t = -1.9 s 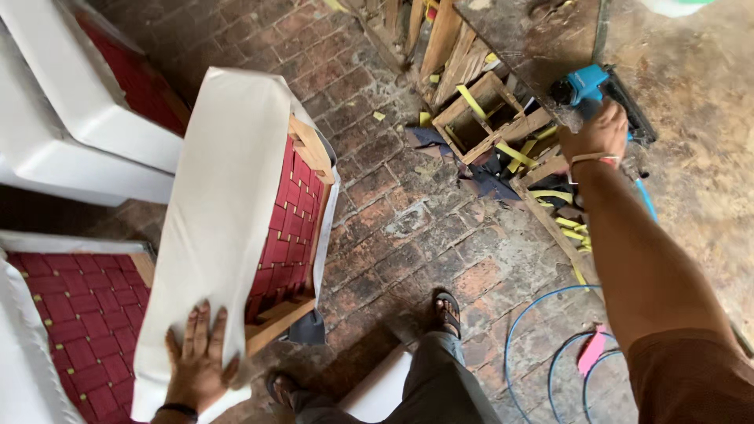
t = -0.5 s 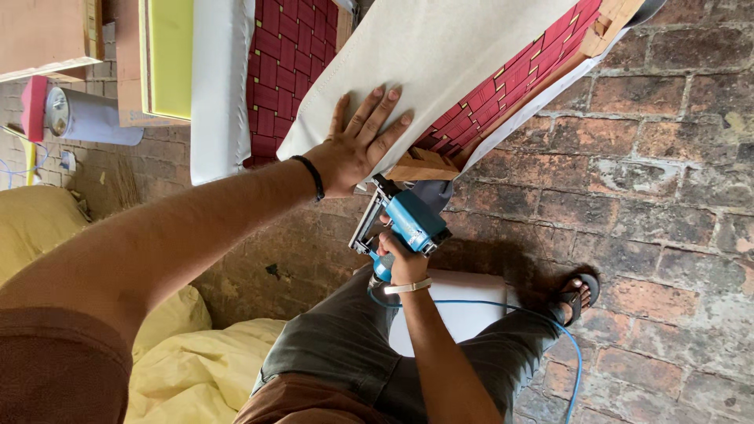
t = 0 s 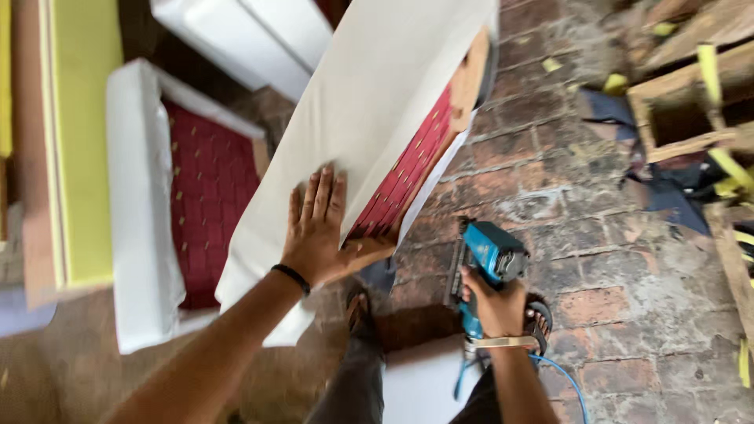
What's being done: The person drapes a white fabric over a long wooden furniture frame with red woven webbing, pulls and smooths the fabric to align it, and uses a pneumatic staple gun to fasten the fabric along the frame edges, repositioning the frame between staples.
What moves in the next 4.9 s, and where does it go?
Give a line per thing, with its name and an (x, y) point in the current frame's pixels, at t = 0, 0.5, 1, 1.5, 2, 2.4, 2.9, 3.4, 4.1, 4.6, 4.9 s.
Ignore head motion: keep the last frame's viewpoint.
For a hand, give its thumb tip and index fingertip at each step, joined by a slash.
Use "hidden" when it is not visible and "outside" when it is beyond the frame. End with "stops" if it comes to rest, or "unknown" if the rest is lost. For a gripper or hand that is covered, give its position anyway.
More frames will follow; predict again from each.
wooden frame with white fabric cover and red webbing: (371, 153) (355, 151) (400, 165) (412, 158) (407, 161) (402, 160) (422, 158) (405, 143) (407, 166) (412, 160) (417, 150)
blue pneumatic staple gun: (485, 269) outside hidden hidden hidden hidden hidden hidden outside outside (515, 236)
blue air hose: (565, 377) (735, 380) hidden hidden hidden hidden hidden hidden (713, 383) (707, 368) (618, 414)
left hand: (352, 235)/(334, 169) (363, 179)/(369, 133) (419, 178)/(438, 146) (466, 184)/(459, 146) (463, 177)/(463, 158) (466, 179)/(468, 167) (440, 67)/(432, 57) (484, 160)/(497, 105) (464, 164)/(483, 114) (460, 161)/(478, 115) (452, 164)/(470, 113)
right hand: (462, 265)/(466, 260) outside outside (526, 145)/(509, 134) (514, 158)/(509, 135) (507, 154)/(509, 142) (495, 157)/(506, 160) (475, 149)/(488, 158) outside outside (545, 218)/(520, 214)

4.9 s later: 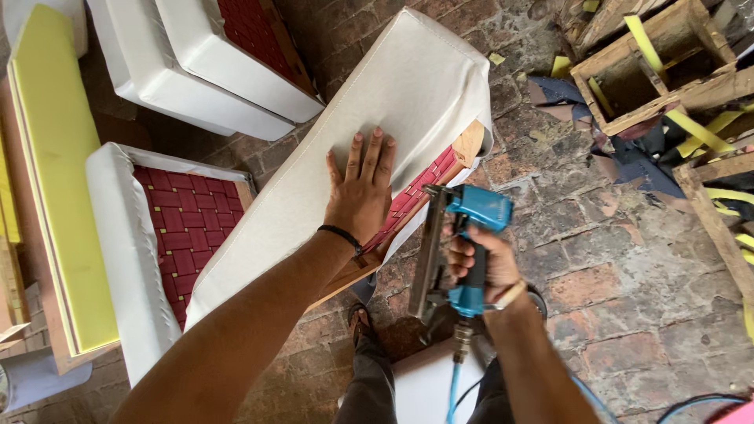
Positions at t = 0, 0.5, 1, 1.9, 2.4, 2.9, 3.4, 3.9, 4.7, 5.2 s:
wooden frame with white fabric cover and red webbing: (348, 183) (351, 182) (353, 180) (344, 197) (341, 197) (385, 199) (339, 189) (352, 195) (349, 184) (359, 183)
blue pneumatic staple gun: (465, 241) (422, 251) (403, 237) outside outside outside outside outside (546, 170) (496, 171)
blue air hose: (595, 400) (567, 386) (568, 383) outside (730, 331) (730, 331) (730, 331) (730, 331) (644, 310) (575, 335)
left hand: (385, 188)/(388, 140) (376, 190)/(385, 145) (385, 194)/(383, 148) (378, 203)/(382, 149) (390, 213)/(404, 161) (417, 99)/(399, 50) (483, 116)/(470, 59) (470, 120)/(462, 62) (466, 122)/(459, 61) (458, 123)/(460, 58)
right hand: (468, 229)/(449, 228) (434, 236)/(412, 235) (412, 217)/(401, 223) outside (527, 77)/(502, 95) (543, 100)/(523, 109) (517, 94)/(500, 106) outside (525, 164)/(533, 150) (482, 172)/(481, 162)

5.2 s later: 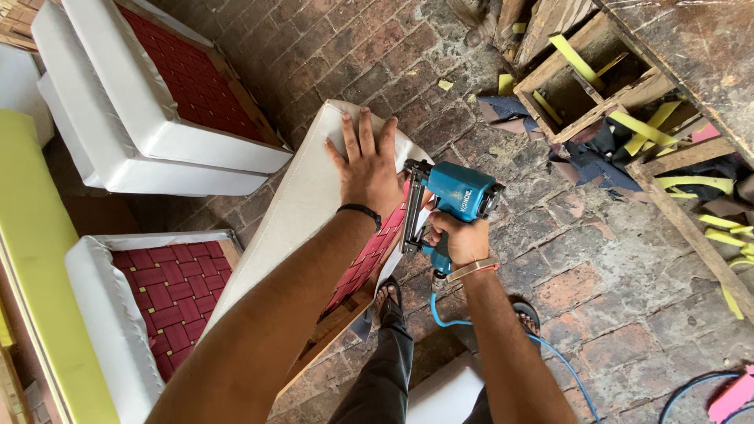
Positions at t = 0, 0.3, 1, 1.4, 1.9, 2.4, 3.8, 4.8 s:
wooden frame with white fabric cover and red webbing: (318, 247) (315, 248) (303, 255) (294, 249) (286, 241) (308, 249) (344, 257) (299, 238)
blue pneumatic staple gun: (445, 212) (444, 214) (463, 199) (316, 148) (298, 144) (294, 201) (294, 201) (291, 164)
blue air hose: (554, 351) (554, 354) (489, 325) (596, 163) (544, 149) (562, 275) (562, 275) (534, 157)
left hand: (401, 173)/(389, 117) (395, 178)/(387, 118) (375, 240)/(344, 182) (328, 289)/(291, 249) (306, 293)/(254, 263) (301, 328)/(293, 305) (335, 293)/(324, 246) (293, 285)/(293, 242)
right hand: (431, 217)/(429, 207) (431, 218)/(428, 211) (437, 210)/(436, 207) (330, 176)/(298, 142) (327, 165)/(300, 128) (346, 274)/(326, 272) (385, 276)/(368, 256) (337, 173)/(300, 107)

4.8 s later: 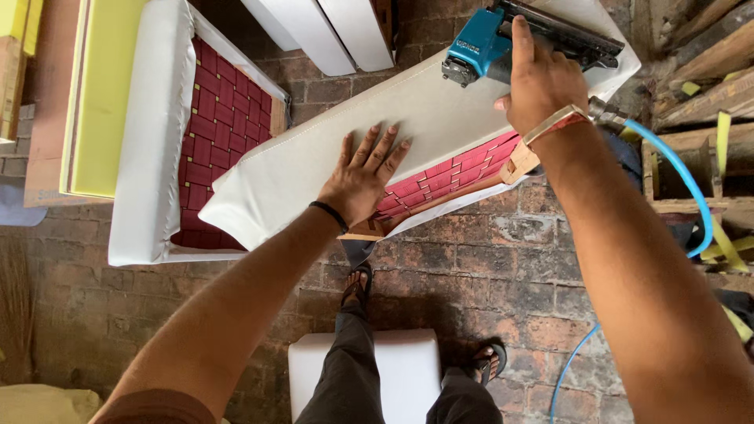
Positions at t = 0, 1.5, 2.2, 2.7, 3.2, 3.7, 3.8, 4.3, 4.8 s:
wooden frame with white fabric cover and red webbing: (412, 141) (395, 104) (380, 106) (378, 110) (376, 110) (431, 148) (428, 163) (434, 198) (416, 199)
blue pneumatic staple gun: (524, 53) (347, 203) (317, 216) (302, 208) (316, 215) (497, 267) (551, 285) outside outside
blue air hose: (697, 206) (369, 345) (343, 360) (298, 358) (321, 363) outside outside outside outside
left hand: (372, 180)/(407, 141) (286, 178)/(293, 128) (293, 175)/(301, 124) (282, 170)/(299, 124) (286, 170)/(301, 129) (437, 211)/(443, 137) (486, 212)/(496, 132) (557, 212)/(582, 137) (546, 196)/(563, 129)
right hand: (497, 103)/(531, 13) (371, 203)/(365, 215) (340, 214)/(317, 214) (314, 210)/(302, 211) (319, 215)/(314, 214) (488, 260)/(484, 253) (534, 277)/(531, 274) outside outside

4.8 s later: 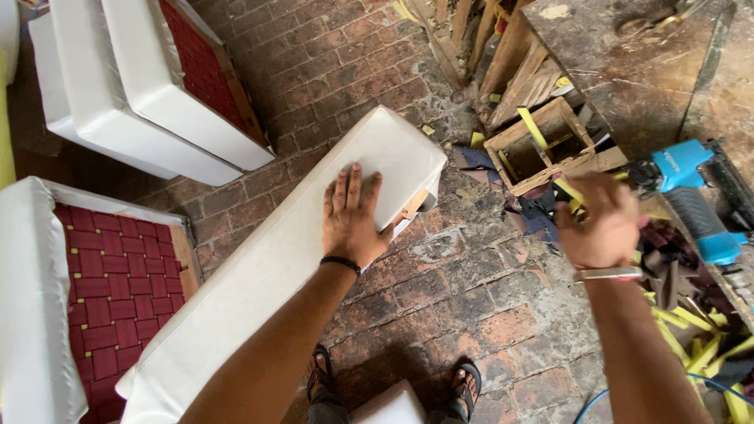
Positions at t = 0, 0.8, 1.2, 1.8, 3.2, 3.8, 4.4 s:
wooden frame with white fabric cover and red webbing: (289, 271) (211, 333) (175, 379) (178, 372) (362, 278) (351, 279) (344, 258)
left hand: (391, 224)/(375, 172) (295, 314)/(266, 273) (129, 370)/(91, 354) outside (283, 304)/(261, 290) (351, 277)/(322, 249) (335, 262)/(309, 240)
right hand: (565, 205)/(574, 184) (298, 244)/(329, 207) (205, 355)/(222, 321) (249, 289)/(258, 296) (369, 317)/(379, 320) (360, 277)/(356, 247) (387, 213)/(404, 186)

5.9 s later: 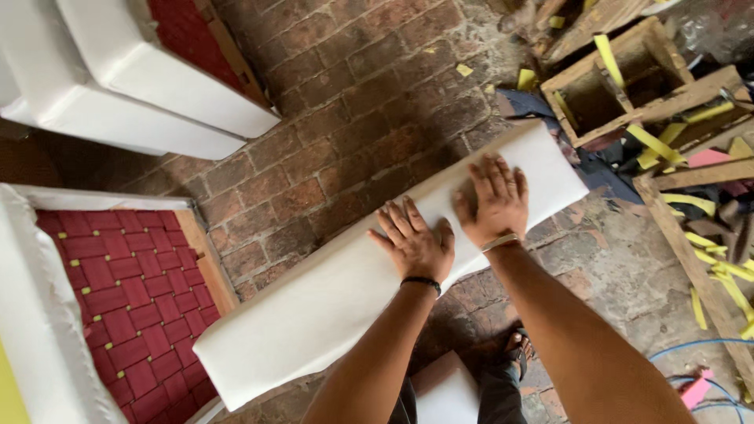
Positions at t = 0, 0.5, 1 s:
left hand: (443, 227)/(402, 201) (419, 224)/(384, 199) (419, 222)/(386, 197)
right hand: (461, 193)/(474, 162) (598, 220)/(631, 187) unknown

